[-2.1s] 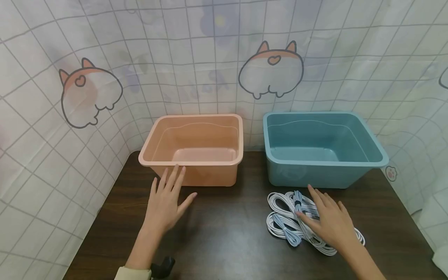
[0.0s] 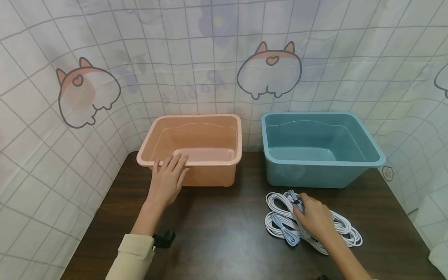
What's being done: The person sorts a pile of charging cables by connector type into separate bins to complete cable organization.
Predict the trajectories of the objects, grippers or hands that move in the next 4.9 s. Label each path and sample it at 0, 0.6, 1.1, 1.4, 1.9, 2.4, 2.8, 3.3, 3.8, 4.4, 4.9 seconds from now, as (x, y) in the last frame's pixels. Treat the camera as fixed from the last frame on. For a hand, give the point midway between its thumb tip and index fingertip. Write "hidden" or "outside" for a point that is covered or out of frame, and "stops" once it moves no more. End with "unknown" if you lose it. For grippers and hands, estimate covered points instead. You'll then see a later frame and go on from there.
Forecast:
light blue cable bundle with black strap: (299, 203) (297, 200) (292, 196) (288, 193) (284, 187) (274, 179) (270, 173) (265, 164) (258, 156) (251, 147) (241, 140)
left hand: (189, 162) (182, 162) (180, 163) stops
right hand: (293, 199) (291, 197) (286, 193) (282, 191) (278, 184) (270, 178) (266, 172) (260, 164) (254, 156) (248, 146) (239, 139)

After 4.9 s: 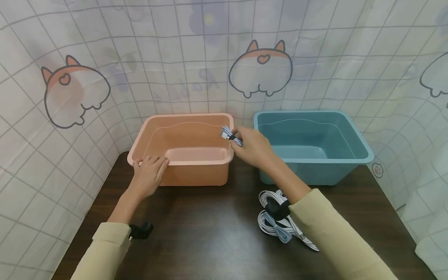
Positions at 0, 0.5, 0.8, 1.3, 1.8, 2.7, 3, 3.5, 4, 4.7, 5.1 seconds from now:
light blue cable bundle with black strap: (233, 138) (226, 132) (221, 130) (212, 126) hidden hidden hidden hidden hidden hidden hidden
right hand: (231, 138) (223, 134) (219, 131) (211, 127) (210, 123) (231, 142) (240, 151) (255, 170) (264, 195) (267, 214) (267, 217)

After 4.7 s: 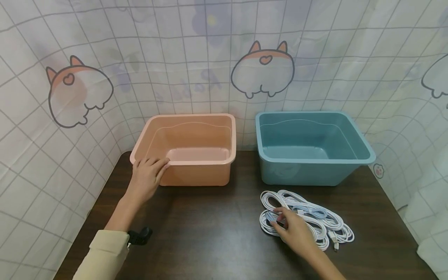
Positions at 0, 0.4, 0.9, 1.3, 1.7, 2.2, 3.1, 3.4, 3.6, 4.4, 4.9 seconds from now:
light blue looped cable: (277, 226) (278, 225) (278, 223) (277, 216) (270, 203) (262, 188) (245, 162) (242, 155) (238, 150) (224, 138) (219, 132)
right hand: (269, 214) (269, 217) (269, 214) (266, 207) (261, 195) (254, 181) (239, 156) (236, 148) (232, 145) (219, 135) (214, 128)

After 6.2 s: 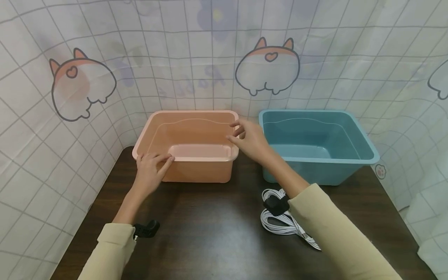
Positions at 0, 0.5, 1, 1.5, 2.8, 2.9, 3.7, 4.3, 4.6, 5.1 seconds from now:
light blue folded cable with white plug: hidden hidden hidden hidden (312, 208) (312, 208) (311, 208) (310, 208) (309, 206) (306, 200)
right hand: (228, 132) (240, 147) (254, 162) (273, 175) (302, 202) (302, 204) (301, 208) (302, 208) (301, 205) (297, 198)

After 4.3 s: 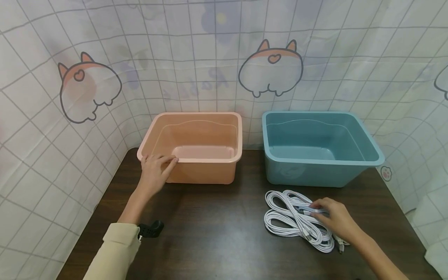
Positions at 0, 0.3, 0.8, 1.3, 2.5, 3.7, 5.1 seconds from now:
light blue folded cable with white plug: (314, 210) (313, 208) (309, 202) (300, 192) (273, 165) (253, 143) (229, 129)
right hand: (306, 209) (305, 207) (300, 200) (292, 190) (267, 165) (249, 144) (226, 130)

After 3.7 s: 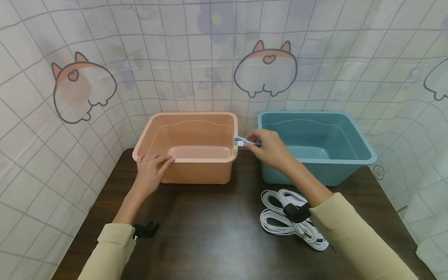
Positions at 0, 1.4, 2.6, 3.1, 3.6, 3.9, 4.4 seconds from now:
light blue folded cable with white plug: (249, 142) (225, 129) hidden hidden hidden hidden hidden
left hand: (175, 159) (175, 159) (175, 159) (175, 156) (192, 153) (206, 151) (228, 149)
right hand: (244, 143) (222, 130) (219, 129) (229, 134) (245, 145) (254, 151) (267, 166)

